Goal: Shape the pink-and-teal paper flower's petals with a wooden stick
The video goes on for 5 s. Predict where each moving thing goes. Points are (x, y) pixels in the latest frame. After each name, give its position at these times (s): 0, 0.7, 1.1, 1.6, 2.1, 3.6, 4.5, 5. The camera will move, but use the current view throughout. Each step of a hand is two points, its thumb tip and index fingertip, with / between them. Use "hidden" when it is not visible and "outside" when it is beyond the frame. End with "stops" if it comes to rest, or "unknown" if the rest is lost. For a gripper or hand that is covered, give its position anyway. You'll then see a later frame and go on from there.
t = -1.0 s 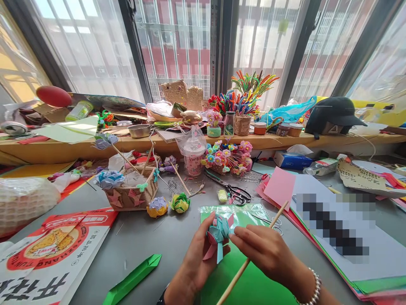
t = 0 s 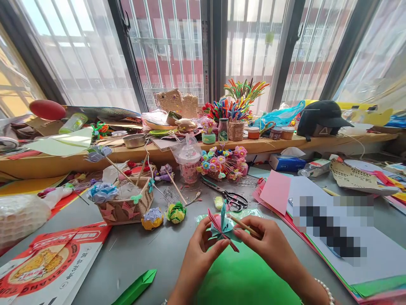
pink-and-teal paper flower: (222, 229) (224, 231) (225, 232) (226, 229) (233, 252) (230, 274) (231, 278) (234, 277)
wooden stick: (247, 229) (257, 238) (261, 244) (249, 231) (248, 222) (242, 242) (242, 245) (242, 245)
left hand: (228, 237)/(219, 218) (228, 233)/(222, 224) (227, 230)/(220, 223) (229, 245)/(235, 238) (224, 245)/(229, 249) (227, 261)/(223, 262) (226, 266)/(222, 261) (227, 265)/(224, 261)
right hand: (234, 231)/(234, 236) (232, 227)/(239, 238) (233, 225)/(247, 239) (231, 228)/(240, 239) (236, 230)/(233, 230) (232, 260)/(231, 258) stops

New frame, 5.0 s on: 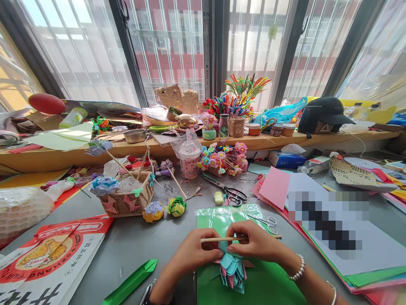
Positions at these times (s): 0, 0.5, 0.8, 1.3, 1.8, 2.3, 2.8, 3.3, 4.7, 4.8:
pink-and-teal paper flower: (232, 268) (231, 267) (231, 262) (229, 254) (228, 252) (227, 243) stops
wooden stick: (240, 238) (241, 236) (242, 234) (242, 232) (241, 231) (244, 227) (243, 227) (243, 223) (243, 228) (243, 228)
left hand: (225, 256)/(222, 252) (227, 250)/(221, 252) (226, 244)/(224, 247) (222, 238)/(226, 239) (221, 236)/(226, 238) (218, 234)/(225, 234) (220, 231)/(226, 233) (226, 251)/(228, 227) (223, 238)/(224, 231) (223, 236)/(223, 231)
right hand: (229, 251)/(228, 249) (231, 248)/(230, 248) (231, 244)/(231, 245) (232, 237)/(234, 241) (230, 234)/(232, 240) (232, 232)/(226, 233) (232, 231)/(227, 235) (232, 228)/(229, 232) (231, 233)/(234, 241) (232, 232)/(234, 240)

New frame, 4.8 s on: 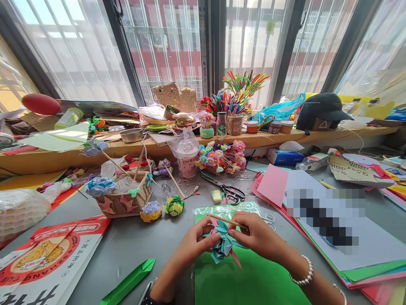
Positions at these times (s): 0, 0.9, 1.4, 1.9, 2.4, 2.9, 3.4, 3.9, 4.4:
pink-and-teal paper flower: (223, 241) (224, 240) (220, 232) (223, 228) (221, 226) (219, 230) (210, 235) (214, 245) (216, 253)
wooden stick: (241, 226) (241, 226) (245, 223) (247, 217) (246, 232) (242, 223) (238, 231) (236, 239) (235, 246)
left hand: (220, 235)/(221, 229) (220, 233)/(224, 226) (226, 239)/(218, 219) (231, 240)/(226, 215) (232, 238)/(226, 226) (218, 225)/(225, 220) (194, 210)/(222, 210) (214, 216)/(228, 222) (224, 226)/(229, 253)
right hand: (230, 230)/(232, 239) (226, 232)/(230, 238) (229, 222)/(222, 218) (233, 217)/(229, 216) (235, 224)/(226, 221) (231, 226)/(221, 218) (223, 241)/(223, 234) (224, 255)/(224, 246) (222, 253)/(225, 259)

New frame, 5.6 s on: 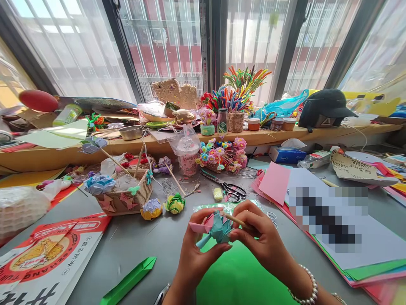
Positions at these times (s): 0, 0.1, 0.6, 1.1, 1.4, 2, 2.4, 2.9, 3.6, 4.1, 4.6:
pink-and-teal paper flower: (216, 229) (216, 229) (217, 225) (215, 223) (215, 222) (216, 222) (217, 222) (217, 219) (219, 212) (219, 214) (223, 214)
wooden stick: (244, 225) (245, 226) (244, 220) (241, 228) (241, 227) (240, 228) (242, 230) (244, 227) (249, 224) (253, 227) (256, 228)
left hand: (229, 244)/(211, 212) (228, 243)/(214, 215) (225, 237)/(213, 213) (224, 236)/(211, 208) (224, 236)/(211, 207) (225, 238)/(212, 208) (225, 235)/(216, 209) (224, 231)/(211, 203) (216, 229)/(223, 222) (216, 227)/(223, 227) (217, 230)/(228, 231)
right hand: (229, 230)/(234, 237) (230, 232)/(234, 238) (245, 223)/(231, 231) (233, 225)/(231, 226) (233, 226)/(233, 223) (232, 228)/(234, 232) (231, 228)/(234, 233) (232, 224)/(231, 229) (233, 228)/(224, 230) (227, 227)/(227, 232) (228, 229)/(229, 236)

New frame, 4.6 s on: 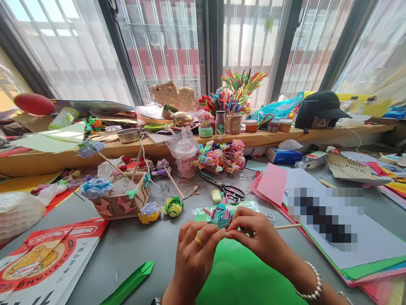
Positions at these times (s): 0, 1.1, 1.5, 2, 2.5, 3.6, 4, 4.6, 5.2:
pink-and-teal paper flower: (221, 216) (219, 213) (215, 222) (215, 222) (214, 225) (215, 222) stops
wooden stick: (254, 230) (247, 228) (241, 234) (242, 230) (243, 230) (240, 234) (241, 233) (237, 233) (237, 234)
left hand: (215, 232)/(226, 233) (219, 235)/(206, 200) (216, 235)/(214, 210) (218, 232)/(214, 214) (220, 235)/(216, 216) (222, 236)/(210, 208) (224, 236)/(200, 211) (224, 235)/(211, 217) (225, 237)/(213, 219)

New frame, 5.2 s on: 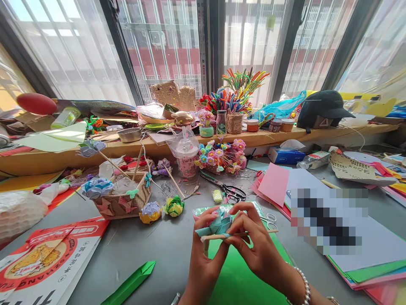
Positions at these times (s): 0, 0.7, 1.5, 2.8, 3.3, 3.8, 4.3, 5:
pink-and-teal paper flower: (219, 224) (219, 227) (219, 235) (218, 221) (225, 212) (225, 223) (223, 221) (225, 223)
wooden stick: (239, 235) (252, 233) (245, 244) (245, 226) (253, 218) (253, 220) (253, 214) (249, 223)
left hand: (227, 238)/(215, 219) (227, 240)/(218, 221) (226, 247)/(220, 230) (229, 235)/(213, 210) (218, 224)/(223, 231) (222, 230)/(222, 211) (217, 224)/(222, 212) (213, 221)/(224, 210)
right hand: (230, 235)/(230, 240) (233, 229)/(235, 237) (237, 235)/(233, 242) (230, 228)/(229, 232) (238, 218)/(237, 223) (240, 220)/(243, 232) (238, 224)/(234, 210) (236, 226)/(229, 212)

